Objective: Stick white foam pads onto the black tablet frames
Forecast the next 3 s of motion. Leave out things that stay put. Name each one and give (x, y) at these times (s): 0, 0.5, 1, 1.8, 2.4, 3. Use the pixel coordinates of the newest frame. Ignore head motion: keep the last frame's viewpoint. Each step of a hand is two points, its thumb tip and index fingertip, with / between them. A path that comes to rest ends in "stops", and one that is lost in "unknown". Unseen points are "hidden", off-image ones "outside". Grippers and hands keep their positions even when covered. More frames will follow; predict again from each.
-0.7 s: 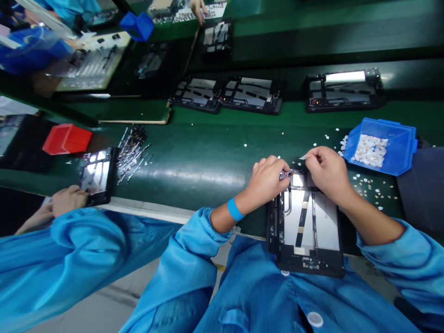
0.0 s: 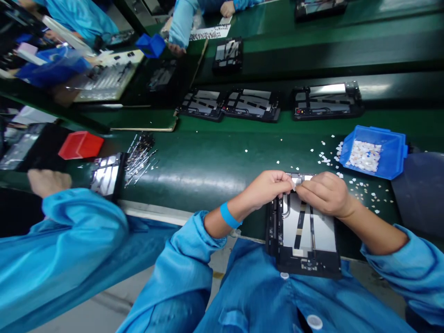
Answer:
left hand: (293, 187)/(291, 191) (283, 178)/(284, 182) (287, 175)/(287, 180) (287, 174)/(286, 179) (283, 176)/(283, 174) (286, 177)/(285, 172)
right hand: (300, 193)/(294, 195) (305, 182)/(295, 178) stops

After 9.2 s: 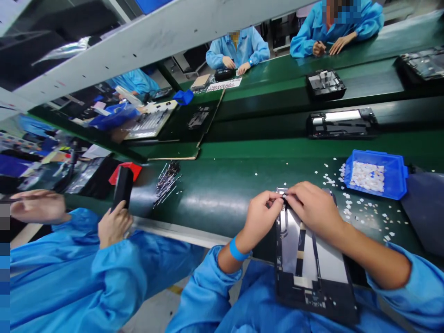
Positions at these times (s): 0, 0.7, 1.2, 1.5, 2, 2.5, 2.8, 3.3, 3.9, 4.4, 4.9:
left hand: (281, 200)/(284, 200) (284, 204)/(287, 208) (279, 202)/(276, 202) (279, 205)/(281, 207) (279, 206)/(283, 207) (270, 197)/(273, 199) (272, 199)/(279, 193) (274, 200)/(281, 193) (270, 198)/(280, 193) (268, 203)/(282, 197) (272, 196)/(279, 187)
right hand: (289, 197)/(285, 197) (297, 196)/(298, 204) (307, 196)/(306, 198) (288, 200)/(287, 205) (290, 198)/(291, 204) (334, 186)/(332, 189) (287, 190)/(292, 199) (288, 189)/(294, 199) (297, 204)/(281, 199) outside/(443, 235) outside

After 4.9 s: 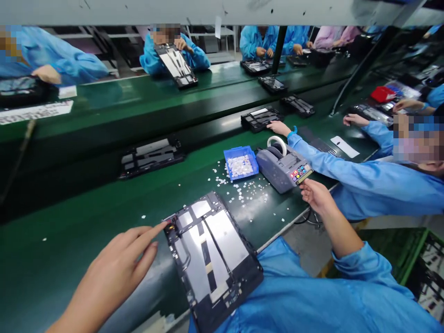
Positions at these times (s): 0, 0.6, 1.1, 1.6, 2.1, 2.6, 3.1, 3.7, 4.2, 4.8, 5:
black tablet frame: (212, 257) (212, 257) (212, 257) (212, 257) (212, 257) (212, 257) (212, 257) (223, 262) stops
left hand: (154, 242)/(165, 224) (140, 253)/(151, 238) (143, 248)/(152, 231) (124, 263)/(134, 242) (147, 261)/(158, 245) (157, 262)/(168, 249) (195, 233)/(193, 232) (169, 248)/(174, 246) (168, 235)/(172, 237) (172, 225)/(173, 230) (172, 225)/(174, 229)
right hand: (303, 181)/(303, 185) (307, 185)/(312, 191) (254, 153)/(256, 154) (310, 183)/(313, 188) (305, 190)/(308, 193) (303, 189)/(309, 194) (194, 234)/(198, 239) (190, 219)/(179, 222) (197, 217)/(182, 221) stops

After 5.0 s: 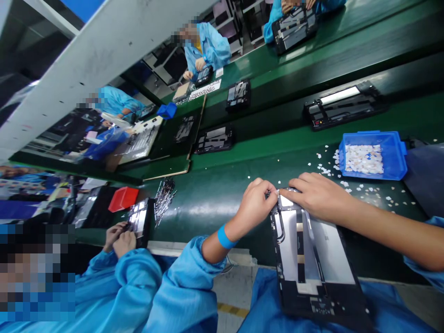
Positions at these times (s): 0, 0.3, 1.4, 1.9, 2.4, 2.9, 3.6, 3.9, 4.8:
black tablet frame: (316, 254) (315, 254) (314, 254) (300, 248) (196, 214) stops
left hand: (273, 193)/(274, 197) (274, 193)/(273, 197) (273, 199)/(270, 186) (269, 247)/(262, 216) (188, 210)/(183, 201) (273, 203)/(277, 203) (279, 208)/(280, 208) (279, 213)/(281, 215) (282, 213)/(285, 216)
right hand: (294, 197)/(281, 192) (294, 197)/(281, 193) (297, 195)/(279, 193) (330, 271)/(319, 230) (306, 208)/(298, 202) (297, 198)/(285, 194) (283, 206)/(282, 208) (283, 210)/(279, 209) (301, 198)/(301, 202)

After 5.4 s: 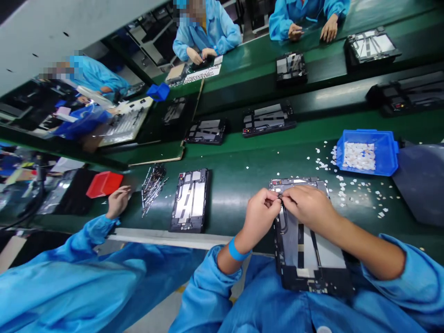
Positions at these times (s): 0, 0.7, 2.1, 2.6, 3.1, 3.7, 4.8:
left hand: (278, 202)/(277, 203) (273, 200)/(274, 200) (261, 194)/(273, 192) (263, 195)/(272, 189) (279, 202)/(288, 196) (317, 218)/(314, 204) (278, 203)/(278, 206)
right hand: (286, 197)/(284, 202) (332, 180)/(328, 180) (295, 198)/(282, 193) (315, 202)/(299, 198) outside (330, 209)/(324, 213) (299, 193)/(285, 187)

